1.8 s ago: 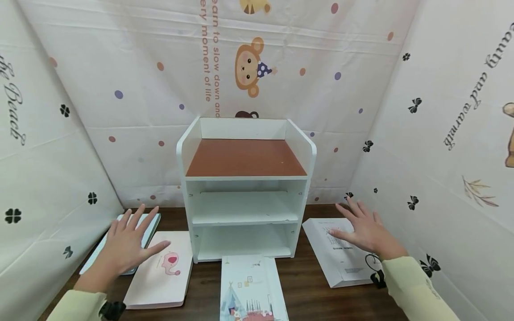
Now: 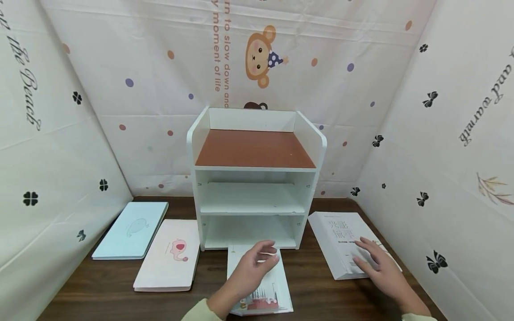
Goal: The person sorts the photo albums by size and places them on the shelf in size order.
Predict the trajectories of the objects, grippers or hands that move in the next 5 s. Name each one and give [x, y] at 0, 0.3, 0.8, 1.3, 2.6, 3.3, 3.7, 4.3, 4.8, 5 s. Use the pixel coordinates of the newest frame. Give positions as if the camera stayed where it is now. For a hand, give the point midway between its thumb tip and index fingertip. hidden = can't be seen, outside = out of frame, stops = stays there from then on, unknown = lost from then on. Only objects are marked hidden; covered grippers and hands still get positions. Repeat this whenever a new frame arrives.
left hand: [279, 251] [292, 252] [306, 254] [316, 253] [329, 257] [332, 260] [334, 260] [338, 262] [340, 261] [338, 258]
right hand: [357, 252] [366, 255] [380, 251] [386, 248] [384, 252] stops

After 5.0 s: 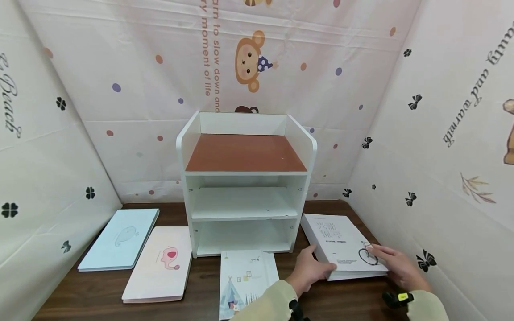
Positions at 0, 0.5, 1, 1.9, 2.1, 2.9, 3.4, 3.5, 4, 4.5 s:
white photo album with bicycle cover: [341, 244] [341, 244] [340, 244] [340, 241] [341, 239] [343, 237] [345, 235] [345, 235] [346, 230] [348, 225]
left hand: [330, 260] [328, 257] [325, 256] [323, 253] [322, 252] [324, 249] [325, 246] [325, 245] [326, 241] [327, 236]
right hand: [373, 250] [376, 255] [381, 259] [384, 258] [385, 257] [388, 255] [390, 250] [390, 249] [390, 243] [391, 240]

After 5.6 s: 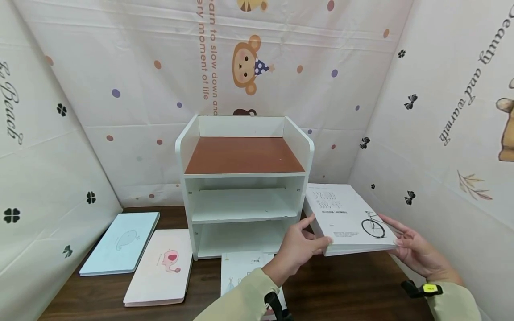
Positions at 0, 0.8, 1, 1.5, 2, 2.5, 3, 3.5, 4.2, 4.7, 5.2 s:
white photo album with bicycle cover: [347, 218] [350, 211] [350, 210] [352, 207] [354, 203] [354, 199] [355, 195] [357, 191] [359, 185] [357, 180] [360, 172]
left hand: [326, 229] [329, 222] [329, 221] [331, 219] [333, 215] [332, 210] [333, 206] [335, 201] [334, 193] [332, 188] [333, 179]
right hand: [391, 232] [394, 225] [394, 224] [397, 221] [401, 218] [399, 212] [400, 208] [404, 204] [406, 198] [405, 193] [409, 185]

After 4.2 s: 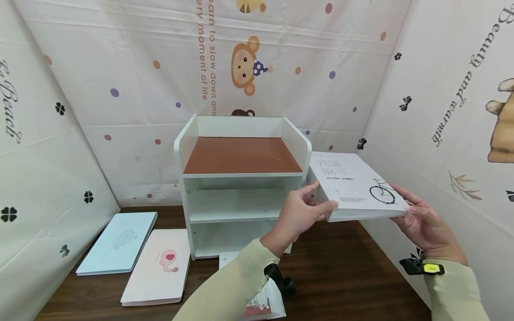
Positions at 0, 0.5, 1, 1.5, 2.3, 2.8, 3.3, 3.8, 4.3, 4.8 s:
white photo album with bicycle cover: [356, 185] [354, 180] [357, 172] [355, 166] [355, 156] [357, 151] [356, 143] [360, 137] [359, 133] [347, 136]
left hand: [332, 192] [330, 187] [331, 179] [330, 172] [332, 163] [335, 155] [336, 148] [337, 141] [336, 138] [323, 139]
right hand: [402, 197] [401, 193] [405, 185] [405, 177] [408, 165] [411, 158] [414, 150] [417, 143] [415, 140] [402, 143]

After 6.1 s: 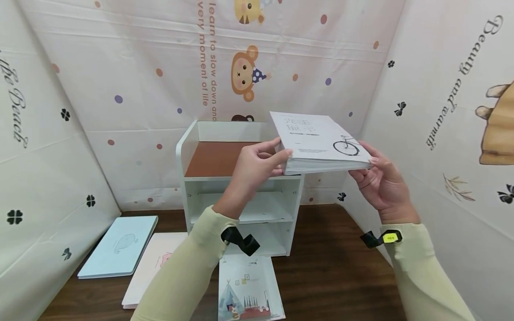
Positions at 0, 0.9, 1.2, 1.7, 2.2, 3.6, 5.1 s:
white photo album with bicycle cover: [317, 141] [296, 141] [285, 141] [271, 144] [261, 148] [250, 162] [246, 166]
left hand: [289, 144] [263, 144] [251, 145] [236, 148] [225, 153] [213, 168] [210, 174]
right hand: [364, 149] [341, 149] [331, 149] [316, 150] [306, 156] [292, 172] [289, 176]

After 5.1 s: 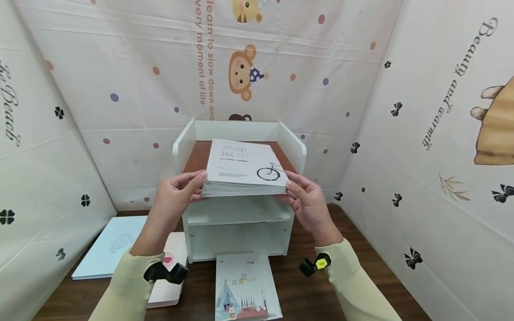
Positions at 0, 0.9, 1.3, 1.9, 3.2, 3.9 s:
white photo album with bicycle cover: [244, 166] [245, 163] [245, 160] [244, 156] stops
right hand: [287, 176] [281, 178] [279, 175] [280, 173] [276, 176] [274, 174]

